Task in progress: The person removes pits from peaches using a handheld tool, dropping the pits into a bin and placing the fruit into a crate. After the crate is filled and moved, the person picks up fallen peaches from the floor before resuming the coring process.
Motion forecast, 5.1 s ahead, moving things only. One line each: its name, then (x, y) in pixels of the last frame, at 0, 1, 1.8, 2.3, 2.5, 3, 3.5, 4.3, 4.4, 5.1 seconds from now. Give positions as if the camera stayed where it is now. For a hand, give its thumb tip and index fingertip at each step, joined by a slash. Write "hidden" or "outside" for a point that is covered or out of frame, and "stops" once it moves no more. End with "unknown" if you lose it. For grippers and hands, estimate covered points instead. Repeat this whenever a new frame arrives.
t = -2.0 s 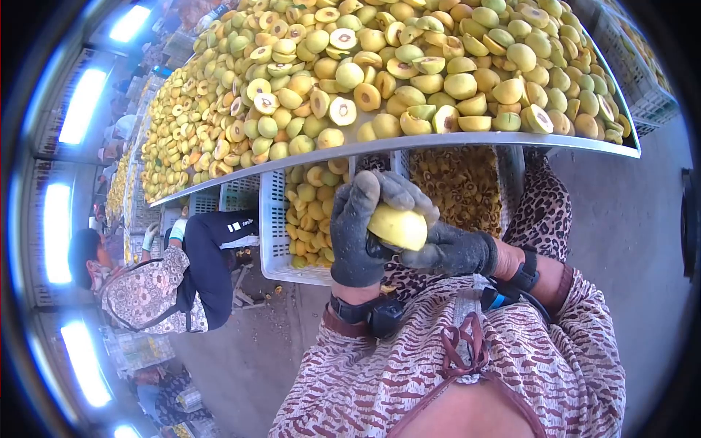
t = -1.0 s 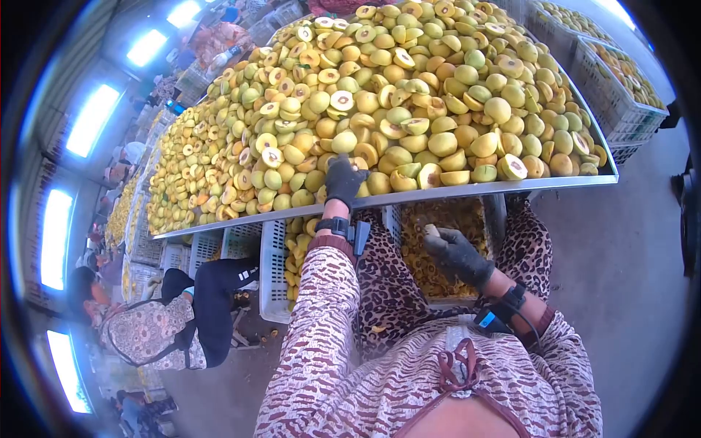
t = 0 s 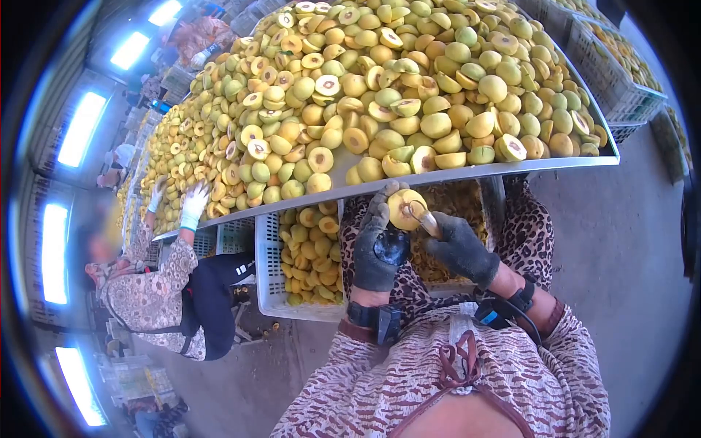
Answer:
wooden-handled pitting tool: (425, 219) (414, 227) (416, 233) (396, 255) (387, 265) (438, 252) (425, 224) (412, 226) (410, 225) (403, 269)
yellow peach half: (406, 209) (398, 221) (407, 218) (393, 253) (378, 251) hidden hidden hidden hidden hidden
yellow peach half: (320, 160) (320, 160) (320, 160) (320, 160) (320, 160) (320, 160) (343, 178) (390, 216) (391, 217) (376, 242)
left hand: (383, 206)/(394, 185) (387, 212)/(395, 194) (380, 197)/(409, 199) (373, 223)/(401, 239) (350, 230)/(381, 234) (287, 207)/(281, 205) (351, 161)/(341, 149) (362, 214)/(384, 196) (364, 211)/(387, 195) (343, 213)/(372, 225)
right hand: (428, 238)/(421, 228) (407, 246)/(408, 244) (395, 241)/(390, 228) (395, 282)/(377, 262) (378, 290)/(356, 265) (436, 265)/(441, 268) (415, 248)/(411, 247) (404, 241)/(408, 236) (405, 240)/(408, 239) (404, 297)/(402, 296)

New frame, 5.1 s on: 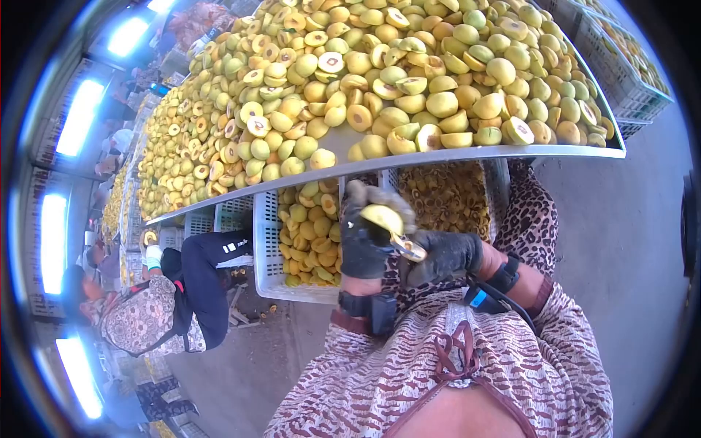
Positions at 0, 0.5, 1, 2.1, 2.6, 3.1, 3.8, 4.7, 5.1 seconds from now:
wooden-handled pitting tool: (407, 249) (447, 230) (436, 170) (428, 198) (430, 193) (431, 222) (391, 247) (456, 209) (452, 192)
yellow peach half: (359, 117) (364, 117) (401, 176) (415, 181) (418, 177) (427, 200) (386, 217) hidden hidden
yellow peach half: hidden hidden (331, 130) (331, 130) (331, 130) (331, 130) (331, 130) (335, 134) (345, 141)
left hand: (347, 188)/(378, 201) (363, 129)/(354, 100) (394, 179)/(395, 172) (386, 176)/(407, 164) (388, 176)/(406, 157) (398, 172)/(426, 182) (355, 185)/(391, 208) (331, 134)/(319, 119) (346, 132)/(334, 131)
right hand: (409, 278)/(406, 277) (441, 240)/(450, 240) (417, 185)/(417, 172) (422, 215)/(421, 209) (422, 205)/(421, 202) (422, 253)/(415, 251) (385, 267)/(365, 251) (444, 227)/(447, 226) (445, 200)/(452, 202)

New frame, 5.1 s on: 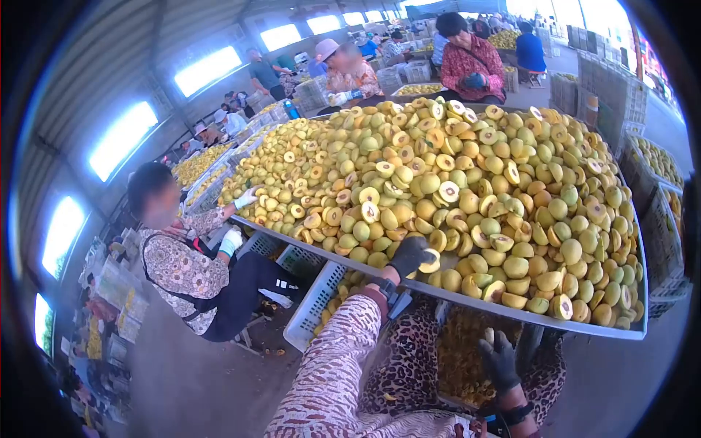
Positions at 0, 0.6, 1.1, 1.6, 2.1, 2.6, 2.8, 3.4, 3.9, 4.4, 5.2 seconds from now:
wooden-handled pitting tool: (490, 336) (475, 336) (481, 324) (472, 337) (484, 350) (480, 340) (469, 318) (462, 326) (458, 347) (463, 341) (452, 368)
yellow peach half: (428, 261) (476, 315) (475, 315) (473, 324) hidden hidden hidden hidden hidden hidden hidden
yellow peach half: hidden (445, 250) (445, 250) (445, 250) (445, 250) (442, 256) (459, 287) (467, 312) (469, 328) (454, 321) (408, 317)
left hand: (434, 256)/(425, 250) (462, 299)/(478, 304) (478, 314)/(482, 302) (462, 300)/(479, 309) (405, 264)/(399, 256) (446, 254)/(443, 247) (437, 280)/(455, 277) (438, 290)/(459, 295) (452, 298)/(468, 319) (431, 304)/(452, 303) (389, 294)/(405, 302)
right hand: (482, 340)/(486, 343) (471, 345)/(473, 346) (474, 335)/(480, 339) (469, 342)/(469, 343) (481, 351)/(484, 358) (478, 344)/(483, 353) (466, 325)/(470, 331) (457, 337)/(465, 325) (458, 356)/(443, 359) (462, 347)/(467, 352) (451, 374)/(452, 376)

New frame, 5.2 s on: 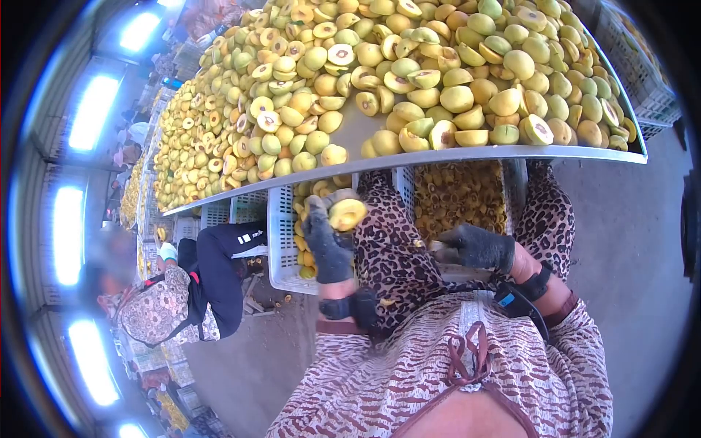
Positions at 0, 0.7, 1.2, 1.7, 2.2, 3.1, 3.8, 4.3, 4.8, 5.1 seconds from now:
wooden-handled pitting tool: (435, 247) (443, 205) (430, 209) (459, 173) (452, 198) (450, 226) (480, 215) (481, 221) (486, 190) (483, 213)
yellow peach half: (334, 157) (369, 148) (407, 194) (417, 188) (421, 190) (450, 211) hidden hidden hidden hidden
yellow peach half: (367, 103) (367, 103) (367, 103) (367, 103) (367, 103) (367, 103) (367, 103) (366, 100) (407, 123) (467, 195)
left hand: (316, 198)/(340, 196) (352, 140)/(365, 128) (370, 171)/(407, 164) (406, 189)/(417, 169) (413, 190)/(420, 166) (432, 188)/(452, 197) (317, 157)/(308, 153) (364, 100)/(352, 89) (367, 106)/(386, 107) (449, 193)/(443, 166)
right hand: (436, 256)/(442, 255) (443, 221)/(449, 224) (431, 223)/(437, 223) (439, 189)/(450, 178) (448, 216)/(445, 213) (432, 243)/(427, 233) (473, 221)/(480, 225) (473, 232)/(480, 232) (475, 206)/(480, 207) (474, 229)/(472, 222)

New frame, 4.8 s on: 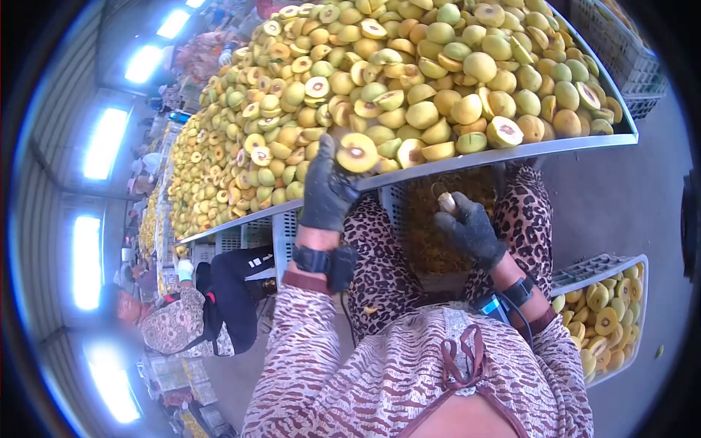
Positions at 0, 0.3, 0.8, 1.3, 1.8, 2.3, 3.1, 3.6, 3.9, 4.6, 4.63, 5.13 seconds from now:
wooden-handled pitting tool: (446, 201) (431, 211) (436, 233) (442, 210) (423, 219) (410, 224) (386, 253) (401, 187) (373, 143) stops
yellow peach half: (356, 152) (411, 225) (379, 280) (366, 255) (348, 267) (311, 262) (290, 247) hidden hidden hidden hidden hidden
white crate of peach halves: (594, 318) (594, 318) (594, 318) (594, 318) (594, 318) (594, 318) (594, 318) (594, 318) (594, 318) (576, 323) stops
left hand: (324, 141)/(344, 138) (401, 210)/(391, 186) (373, 239)/(401, 226) (381, 234)/(389, 218) (340, 231)/(366, 222) (309, 233)/(331, 229) (289, 219)/(303, 227) (294, 257)/(303, 256) (303, 242)/(306, 236) (562, 284)/(562, 274) (556, 282)/(556, 272) (566, 279)/(557, 278)
right hand: (439, 217)/(446, 218) (428, 241)/(428, 234) (412, 267)/(412, 254) (416, 239)/(419, 230) (394, 253)/(391, 240) (374, 246)/(388, 244) (358, 275)/(347, 260) (375, 188)/(388, 185) (437, 180)/(445, 144) (532, 390)/(532, 386) (533, 390)/(533, 386) (557, 380)/(556, 381)

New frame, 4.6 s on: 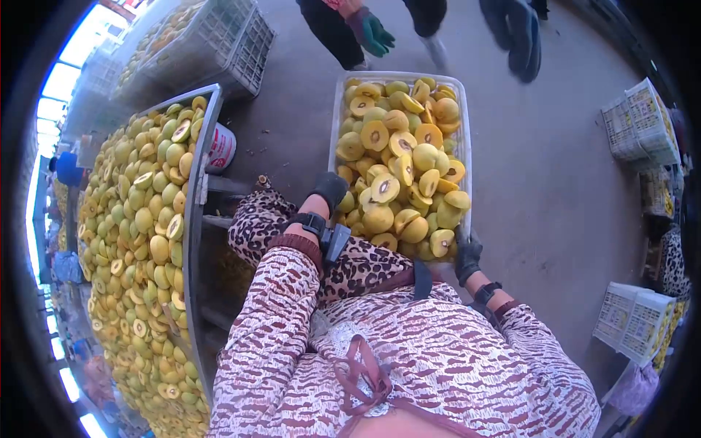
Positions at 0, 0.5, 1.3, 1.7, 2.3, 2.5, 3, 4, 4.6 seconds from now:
white crate of peach halves: (401, 164) (394, 169) (351, 134) (356, 126) (375, 75) (347, 30) (122, 131) (112, 179) (166, 131)
left hand: (339, 191)/(333, 188) (334, 180)/(334, 190) (400, 201)/(402, 194) (330, 180)/(326, 178) (333, 151)/(327, 142) (250, 108)/(255, 95) (54, 259)/(48, 250) (120, 299)/(108, 302) (147, 331)/(147, 333)
right hand: (458, 225)/(460, 221) (454, 193)/(461, 192) (448, 130)/(444, 130) (444, 165)/(452, 160) (495, 139)/(499, 135) (517, 94)/(512, 81) (199, 91)/(198, 68) (179, 142)/(178, 137) (434, 185)/(452, 169)

